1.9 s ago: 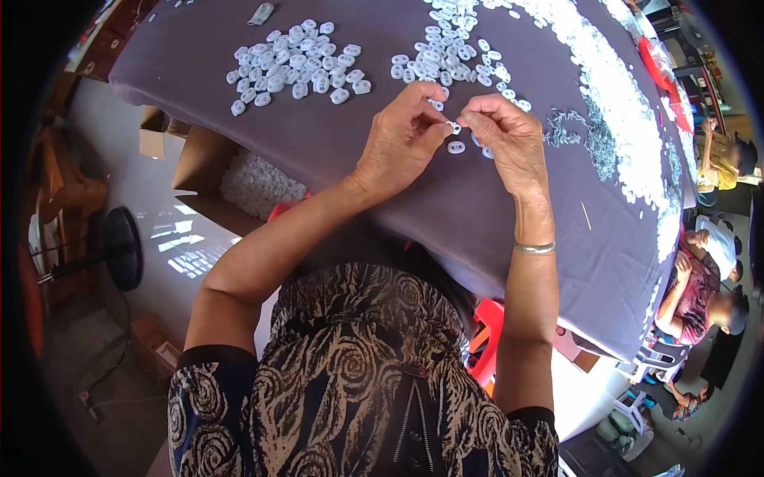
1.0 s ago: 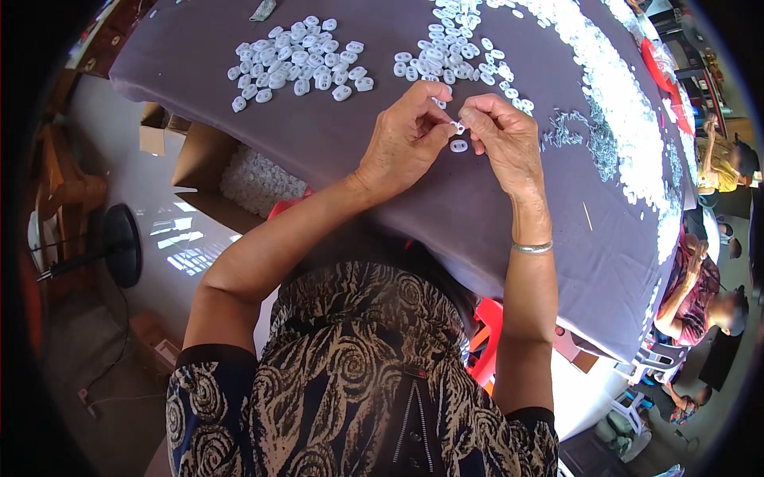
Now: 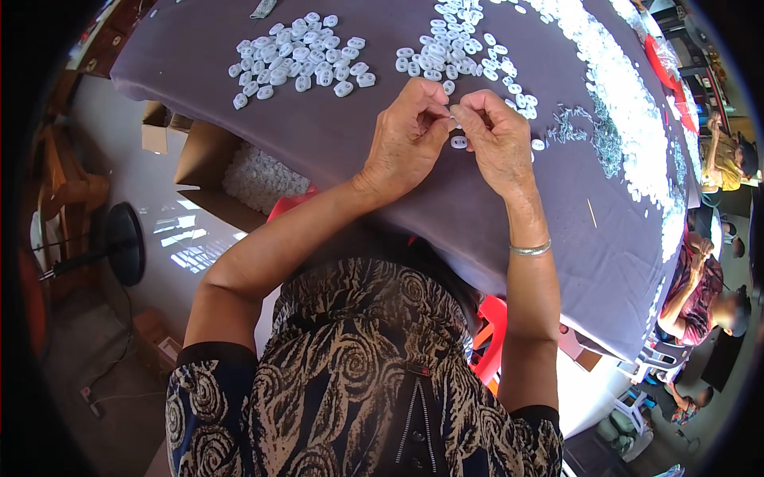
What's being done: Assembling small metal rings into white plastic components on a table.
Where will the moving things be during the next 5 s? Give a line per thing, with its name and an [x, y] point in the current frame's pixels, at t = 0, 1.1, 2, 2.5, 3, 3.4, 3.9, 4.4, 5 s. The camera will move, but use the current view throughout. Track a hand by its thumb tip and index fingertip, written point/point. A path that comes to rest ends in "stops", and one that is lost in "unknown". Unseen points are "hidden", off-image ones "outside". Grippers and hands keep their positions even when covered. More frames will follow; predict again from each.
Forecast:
white oval plastic shell: [458, 142] [458, 142] [484, 105] [473, 107] [469, 108] [469, 108] [468, 109] [466, 110] [461, 118]
right hand: [457, 107]/[459, 114] [476, 115]/[478, 116] [483, 109]/[481, 104] [480, 104]/[472, 98] [477, 105]/[470, 99] [476, 107]/[471, 99] [475, 108]/[473, 102] [474, 109]/[470, 103] [468, 113]/[465, 107]

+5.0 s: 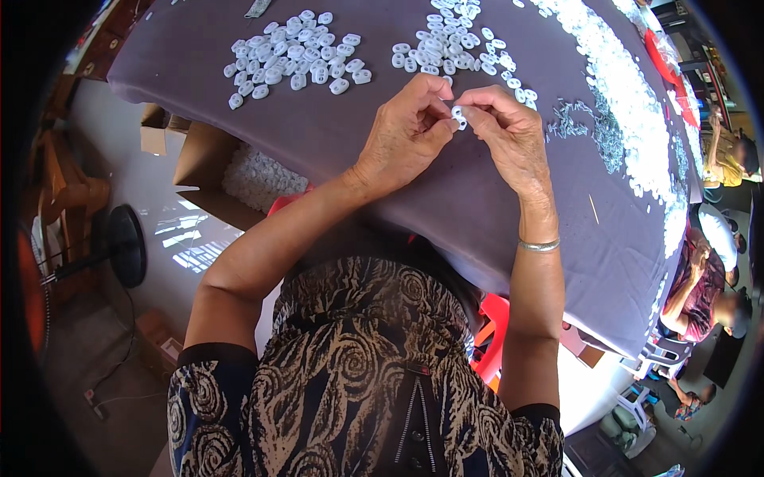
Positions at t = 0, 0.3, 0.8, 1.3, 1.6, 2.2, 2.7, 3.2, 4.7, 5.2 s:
left hand: [450, 126]/[449, 99] [448, 120]/[446, 94] [455, 108]/[456, 96] [456, 110]/[455, 91] [456, 114]/[459, 98] [458, 110]/[474, 95] [461, 113]/[468, 125] [461, 108]/[467, 128] [369, 70]/[379, 59] [426, 90]/[435, 73]
right hand: [466, 108]/[462, 103] [459, 119]/[457, 103] [456, 125]/[460, 98] [448, 126]/[456, 99] [443, 131]/[465, 114] [429, 131]/[445, 119] [424, 157]/[420, 136] [421, 153]/[424, 132] [522, 98]/[522, 91] [501, 103]/[506, 103]

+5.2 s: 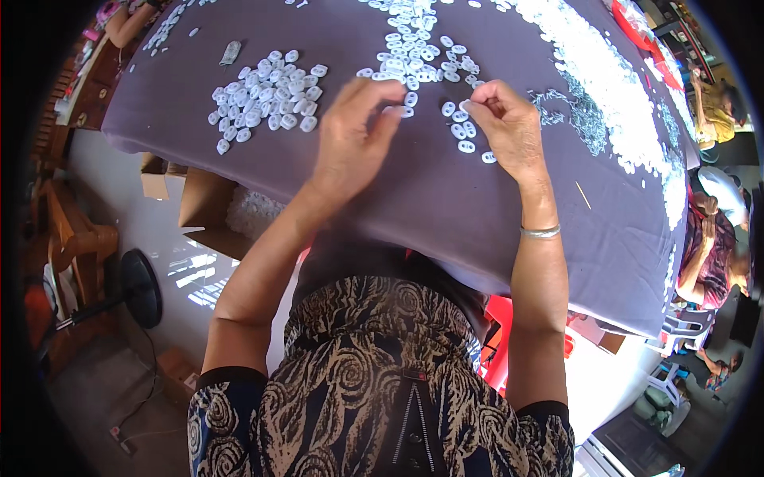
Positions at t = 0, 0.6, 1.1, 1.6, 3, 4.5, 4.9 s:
white oval plastic shell: [466, 106] [414, 121] [413, 136] [416, 125] hidden hidden hidden
left hand: [391, 110]/[396, 92] [422, 130]/[415, 94] [419, 141]/[419, 96] [424, 134]/[420, 93] [403, 144]/[401, 125] [398, 106]/[386, 149] [393, 106]/[384, 148]
right hand: [469, 107]/[474, 106] [432, 115]/[434, 104] [429, 127]/[433, 126] [431, 117]/[438, 121] outside [481, 132]/[489, 122] [467, 124]/[471, 115]

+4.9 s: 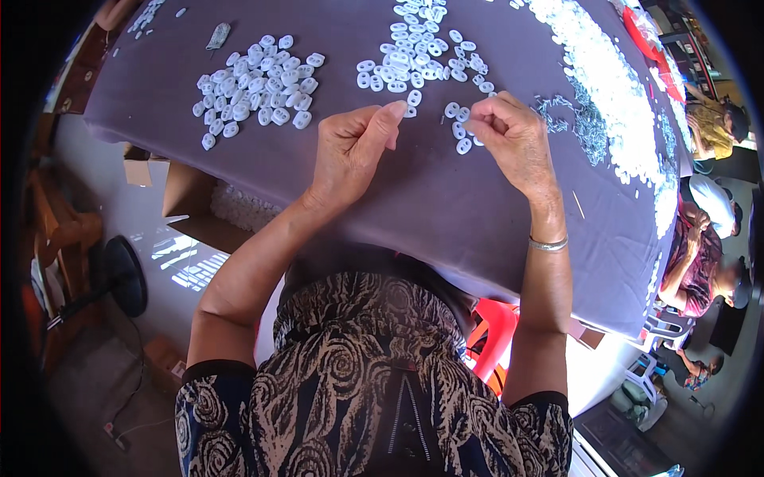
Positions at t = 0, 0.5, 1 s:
right hand: [472, 125]/[477, 117] [464, 140]/[467, 132] [510, 82]/[509, 74]

